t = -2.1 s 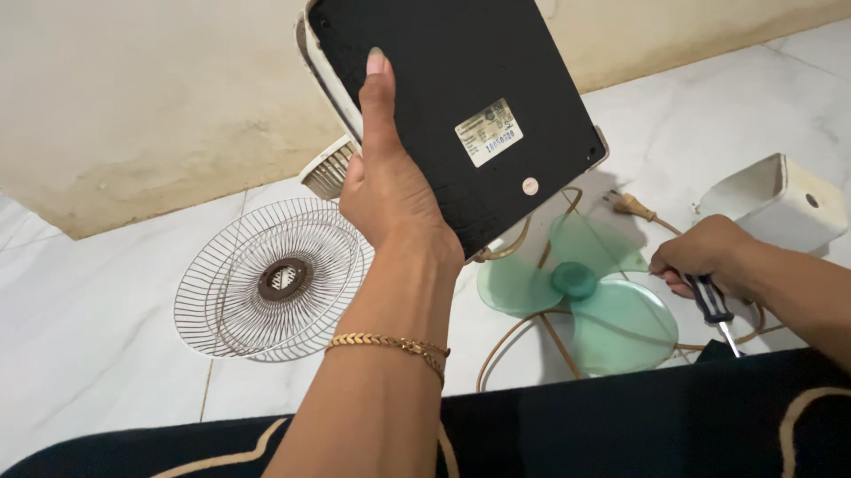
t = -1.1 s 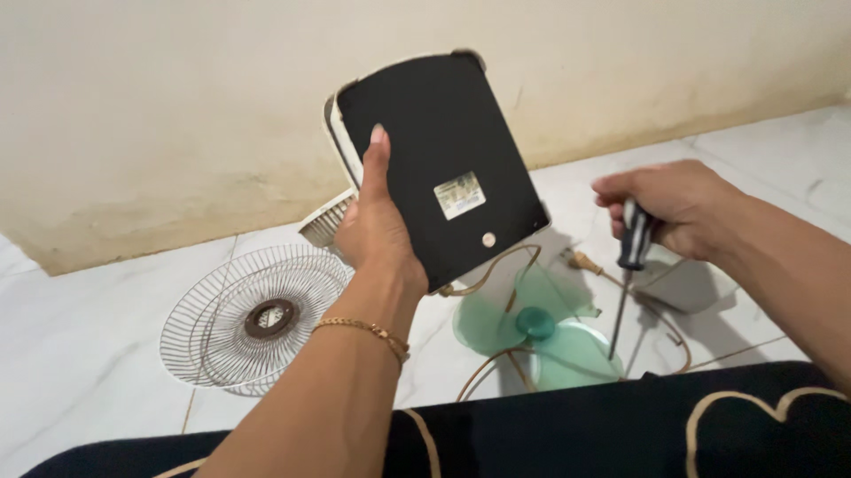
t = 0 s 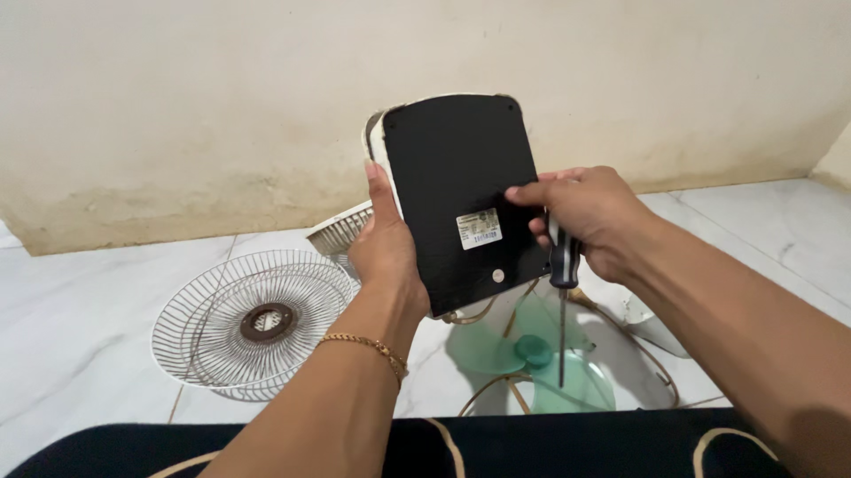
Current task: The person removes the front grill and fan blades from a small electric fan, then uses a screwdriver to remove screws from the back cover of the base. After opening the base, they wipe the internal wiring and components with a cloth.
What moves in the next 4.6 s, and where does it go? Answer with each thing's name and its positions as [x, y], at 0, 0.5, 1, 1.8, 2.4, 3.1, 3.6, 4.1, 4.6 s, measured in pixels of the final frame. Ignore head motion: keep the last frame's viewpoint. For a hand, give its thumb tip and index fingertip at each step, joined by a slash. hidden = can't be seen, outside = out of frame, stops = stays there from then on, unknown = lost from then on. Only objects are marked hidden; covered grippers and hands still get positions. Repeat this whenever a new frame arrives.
white fan body with base: [441, 204] [430, 206] [421, 208] [422, 209] [426, 210] [431, 206] [433, 206] [422, 201] [423, 198]
black base cover plate: [465, 202] [453, 200] [449, 187] [465, 178] [470, 164] [563, 177] [631, 222] [610, 279] [576, 305]
black-handled screwdriver: [564, 279] [558, 279] [559, 270] [556, 277] [540, 267] [630, 291] [681, 324] [659, 355] [632, 367]
left hand: [366, 167]/[417, 193] [349, 168]/[395, 200] [343, 167]/[388, 211] [376, 152]/[408, 187] [383, 152]/[415, 180] [367, 155]/[403, 184] [360, 167]/[376, 195] [346, 171]/[359, 183] [349, 171]/[370, 167]
right hand: [513, 194]/[530, 188] [521, 178]/[528, 190] [522, 162]/[528, 167] [540, 178]/[547, 175] [539, 159]/[545, 164] [633, 188]/[638, 194] [705, 241]/[706, 246] [670, 283]/[678, 291] [624, 303]/[633, 310]

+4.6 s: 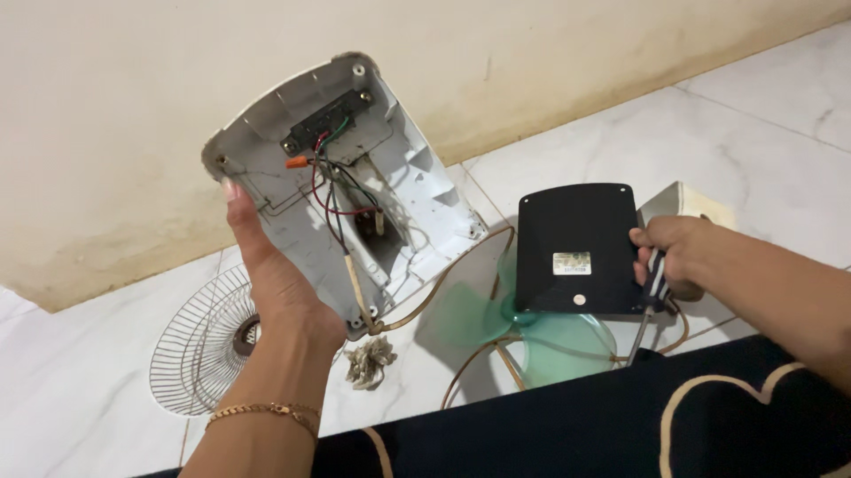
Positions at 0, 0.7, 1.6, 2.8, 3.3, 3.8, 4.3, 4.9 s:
white fan body with base: [346, 190] [349, 185] [353, 186] [368, 204] [367, 202] [362, 210] [362, 208] [370, 204]
black base cover plate: [578, 248] [594, 253] [584, 255] [551, 284] stops
black-handled screwdriver: [652, 303] [657, 298] [641, 299] [484, 298] [462, 288] [514, 269] [551, 220] [508, 267]
left hand: [228, 190]/[286, 170] [229, 192]/[286, 173] [237, 188]/[288, 187] [249, 179]/[319, 209] [247, 180]/[321, 212] [246, 179]/[328, 199] [244, 183]/[327, 204] [257, 173]/[307, 232]
right hand: [632, 234]/[641, 240] [653, 239]/[657, 246] [642, 230]/[643, 236] [431, 167]/[444, 171] [412, 156]/[421, 164] [488, 138]/[485, 143] [581, 152]/[592, 152] [539, 220]/[555, 224]

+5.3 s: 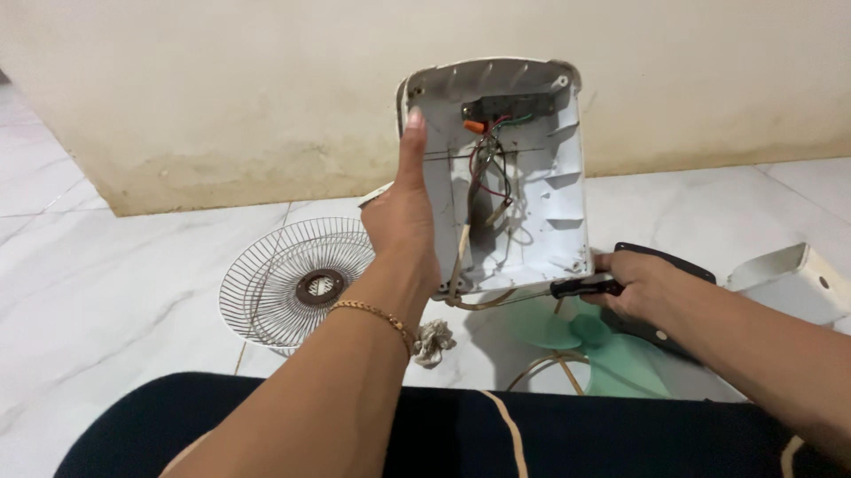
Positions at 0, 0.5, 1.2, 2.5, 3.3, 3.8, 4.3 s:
white fan body with base: [495, 179] [497, 173] [494, 172] [493, 161] [502, 152] [513, 166] [497, 150]
black-handled screwdriver: [561, 288] [550, 306] [550, 312] [559, 322] stops
crumpled white cloth: [433, 343] [433, 343] [433, 343] [433, 343] [433, 343] [446, 349] [550, 305]
left hand: [418, 122]/[428, 188] [417, 119]/[430, 183] [416, 119]/[425, 180] [411, 96]/[444, 136] [410, 96]/[390, 170] [411, 106]/[392, 173] [406, 93]/[389, 160]
right hand: [593, 257]/[580, 259] [581, 281]/[581, 292] [579, 289]/[580, 304] [648, 194]/[634, 199] [476, 278]/[468, 287] [460, 359]/[456, 340] [551, 300]/[534, 287]

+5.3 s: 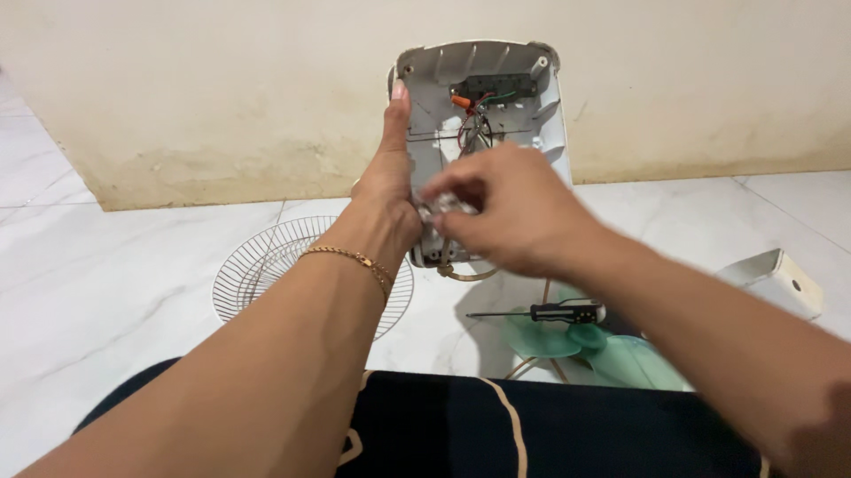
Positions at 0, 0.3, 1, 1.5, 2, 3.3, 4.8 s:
white fan body with base: [479, 143] [486, 156] [480, 156] [480, 155] [485, 155] stops
crumpled white cloth: [441, 212] [528, 196] [467, 242] [489, 229] [486, 235] [479, 246] [512, 225]
left hand: [394, 94]/[423, 129] [406, 94]/[401, 169] [404, 96]/[402, 173] [405, 97]/[395, 178] [409, 97]/[393, 181] [409, 97]/[399, 181] [415, 99]/[400, 180]
right hand: [448, 212]/[431, 194] [529, 188]/[534, 184] [474, 240]/[472, 232] [503, 225]/[492, 212] [501, 223]/[484, 227] [496, 238]/[475, 244] [535, 221]/[520, 217]

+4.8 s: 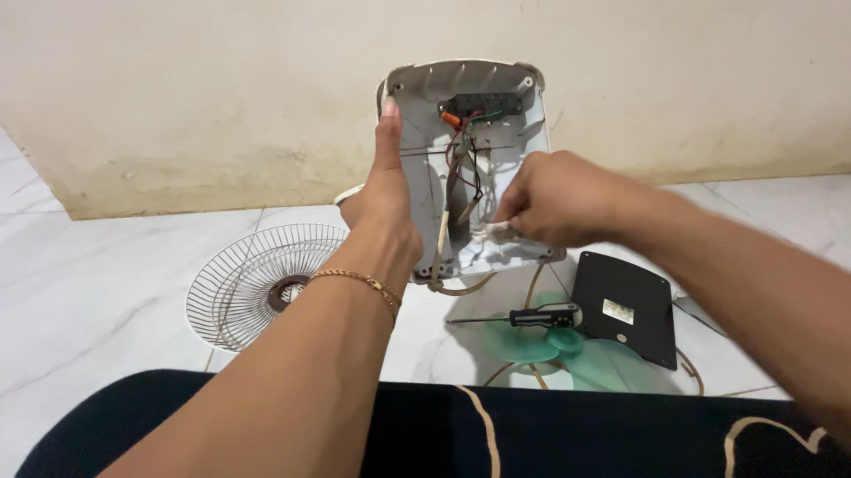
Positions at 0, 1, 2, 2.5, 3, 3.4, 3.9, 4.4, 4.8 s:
crumpled white cloth: [496, 232] [462, 229] [449, 213] [455, 233] [465, 259] [475, 235] [488, 258] [498, 263] [501, 155]
left hand: [398, 107]/[383, 186] [392, 105]/[388, 183] [393, 105]/[391, 180] [396, 111]/[395, 174] [402, 117]/[400, 164] [386, 119]/[385, 187] [391, 117]/[384, 190] stops
right hand: [517, 227]/[503, 223] [473, 227]/[464, 218] [472, 222]/[442, 207] [480, 246]/[449, 230] [477, 259]/[470, 257] [496, 241]/[478, 234] [513, 256]/[488, 264] [523, 266]/[497, 265] [516, 175]/[505, 153]

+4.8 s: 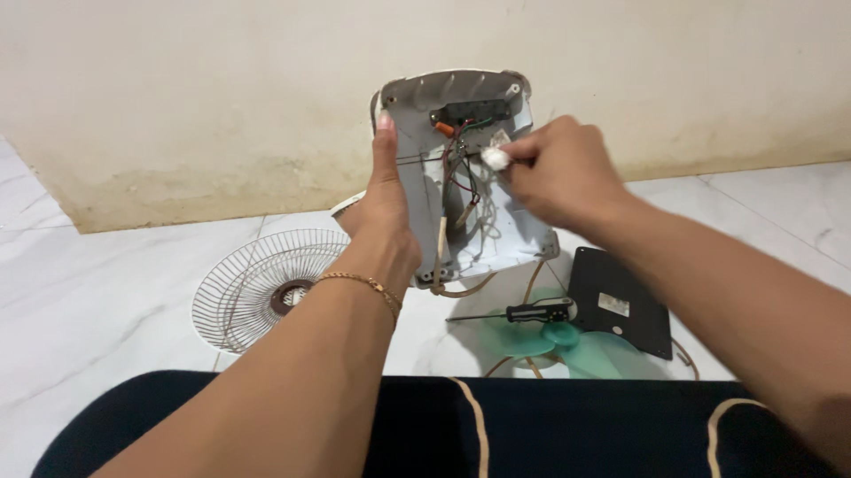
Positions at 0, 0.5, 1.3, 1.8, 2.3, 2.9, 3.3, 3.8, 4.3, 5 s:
crumpled white cloth: [496, 153] [491, 205] [496, 150] [491, 210] [481, 154] [474, 151] [485, 158] [505, 158] [507, 152] [496, 163]
left hand: [392, 118]/[378, 195] [393, 120]/[380, 193] [392, 122]/[394, 178] [393, 122]/[385, 190] [393, 119]/[392, 163] [388, 124]/[396, 161] [383, 126]/[396, 155] [380, 126]/[390, 182] [377, 128]/[396, 181] [377, 120]/[388, 148]
right hand: [511, 173]/[500, 151] [515, 223]/[493, 217] [501, 195]/[487, 190] [502, 232]/[495, 229] [488, 166]/[481, 151] [491, 167]/[474, 154] [492, 214]/[472, 173] [497, 224]/[474, 152] [499, 213]/[484, 143] [504, 224]/[499, 161]

